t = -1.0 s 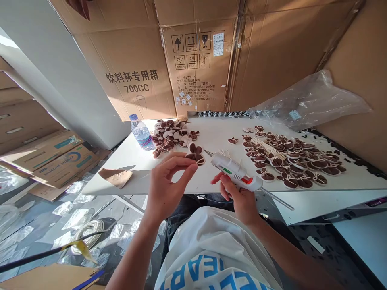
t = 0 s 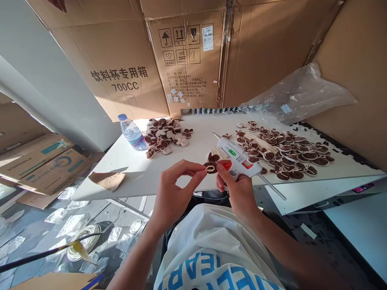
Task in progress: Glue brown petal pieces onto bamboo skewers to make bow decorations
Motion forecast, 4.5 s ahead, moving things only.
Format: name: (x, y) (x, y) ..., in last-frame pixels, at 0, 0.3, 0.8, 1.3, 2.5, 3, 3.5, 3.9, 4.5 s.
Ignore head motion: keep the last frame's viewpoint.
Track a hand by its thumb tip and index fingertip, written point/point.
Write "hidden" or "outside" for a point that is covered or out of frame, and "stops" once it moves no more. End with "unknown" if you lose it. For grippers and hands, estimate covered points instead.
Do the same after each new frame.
white hot glue gun: (238, 157) (237, 158) (235, 158) (236, 159) (231, 165) stops
brown petal bow piece: (212, 164) (210, 165) (210, 165) (211, 166) (206, 170) stops
left hand: (206, 172)/(207, 171) (207, 173)/(205, 165) (207, 176)/(206, 166) (207, 178)/(206, 175) (204, 174)/(201, 164) (205, 173)/(204, 167) (202, 172)/(207, 171) (202, 171)/(208, 171) (206, 170)/(205, 166)
right hand: (218, 164)/(219, 170) (217, 165)/(217, 170) (217, 165)/(216, 168) (216, 165)/(216, 167) (211, 173)/(211, 171) (210, 175)/(209, 172) (212, 172)/(213, 175) stops

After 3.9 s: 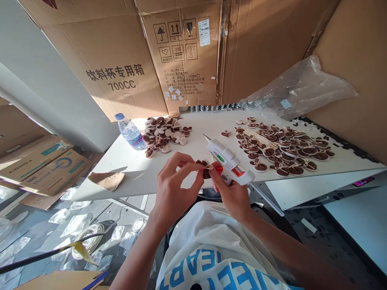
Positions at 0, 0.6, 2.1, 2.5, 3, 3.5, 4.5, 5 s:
white hot glue gun: (229, 162) (229, 163) (226, 169) (229, 170) (199, 154) (196, 156) (183, 164) (183, 164)
brown petal bow piece: (204, 168) (204, 169) (201, 169) (201, 169) (190, 166) (190, 166) (198, 170) (204, 172)
left hand: (200, 169)/(206, 169) (204, 169)/(204, 164) (202, 171)/(205, 171) (203, 170)/(206, 170) (189, 164)/(191, 165) (190, 166)/(192, 166) (199, 169)/(201, 168) (205, 173)/(201, 163)
right hand: (210, 169)/(211, 172) (210, 170)/(211, 172) (208, 176)/(213, 169) (211, 174)/(212, 171) (203, 166)/(201, 160) (194, 169)/(188, 164) (206, 180)/(198, 177) (209, 171)/(210, 165)

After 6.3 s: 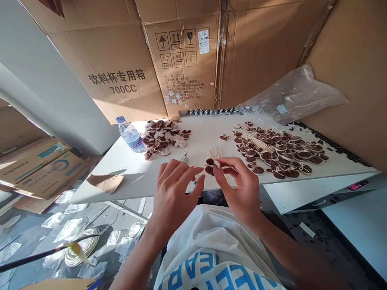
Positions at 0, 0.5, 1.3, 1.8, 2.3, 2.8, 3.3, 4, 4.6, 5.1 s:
left hand: (203, 175)/(205, 174) (208, 184)/(209, 183) (206, 179)/(204, 175) (209, 183)/(209, 189) (207, 177)/(208, 182) (206, 177)/(206, 174) (204, 180)/(199, 178) (198, 189)/(179, 204) (202, 175)/(205, 174) (202, 176)/(205, 176)
right hand: (215, 170)/(215, 163) (217, 167)/(217, 161) (216, 168)/(217, 162) (217, 167)/(217, 162) (216, 168)/(216, 162) (216, 168)/(217, 162) (216, 168)/(217, 162) (217, 164)/(219, 161) (213, 172)/(213, 167) (211, 175)/(211, 171)

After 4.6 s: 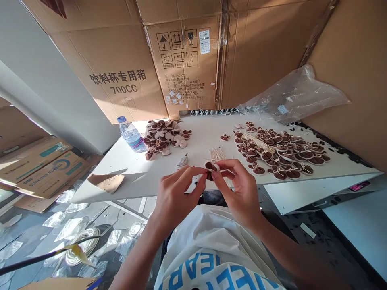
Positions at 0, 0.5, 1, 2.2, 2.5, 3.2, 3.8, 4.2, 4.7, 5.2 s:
brown petal bow piece: (211, 170) (209, 172) (206, 173) (210, 171) (210, 171) (208, 172) (211, 172) (213, 171) (221, 165) (222, 164)
left hand: (203, 175)/(206, 174) (203, 176)/(205, 176) (201, 178)/(202, 179) (202, 175)/(204, 173) (205, 177)/(207, 176) (203, 176)/(204, 177) (206, 179)/(208, 181) (193, 172)/(202, 180) (201, 173)/(201, 176) (190, 168)/(192, 178)
right hand: (214, 172)/(214, 167) (212, 175)/(212, 170) (209, 176)/(209, 172) (213, 173)/(215, 169) (213, 173)/(215, 169) (212, 175)/(212, 170) (212, 170)/(215, 168) (216, 168)/(219, 165) (223, 162)/(228, 159) (225, 161)/(230, 158)

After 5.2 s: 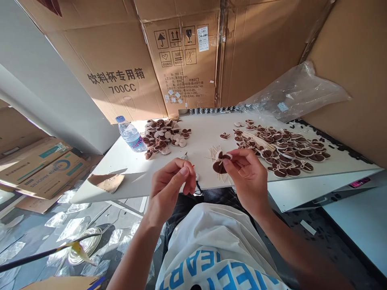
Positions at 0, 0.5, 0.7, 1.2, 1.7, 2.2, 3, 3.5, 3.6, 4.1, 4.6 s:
left hand: (189, 167)/(192, 177) (190, 165)/(194, 175) (199, 172)/(202, 176) (197, 170)/(203, 174) (189, 166)/(195, 166) (197, 173)/(187, 167) (183, 164)/(192, 164) (191, 164)/(186, 156) (194, 166)/(185, 161) (186, 161)/(187, 165) (181, 159)/(183, 170)

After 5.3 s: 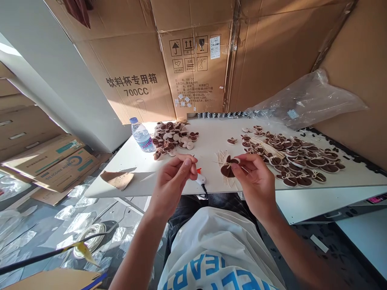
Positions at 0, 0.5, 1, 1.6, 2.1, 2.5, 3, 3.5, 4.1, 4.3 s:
brown petal bow piece: (229, 167) (229, 167) (230, 166) (230, 165) (230, 165) (230, 165) (230, 165) (229, 166) (220, 179) (217, 181)
left hand: (195, 159)/(197, 164) (196, 162)/(195, 160) (197, 161)/(199, 165) (185, 155)/(186, 159) (188, 161)/(186, 158) (182, 159)/(185, 159) (188, 156)/(180, 154) (138, 150)/(149, 168) (205, 168)/(204, 175) (219, 179)/(219, 174)
right hand: (232, 164)/(236, 161) (232, 163)/(237, 160) (233, 163)/(238, 160) (235, 162)/(238, 159) (235, 162)/(238, 159) (235, 161)/(238, 160) (234, 162)/(236, 160) (233, 163)/(236, 161) (224, 178)/(224, 173) (222, 181)/(220, 175)

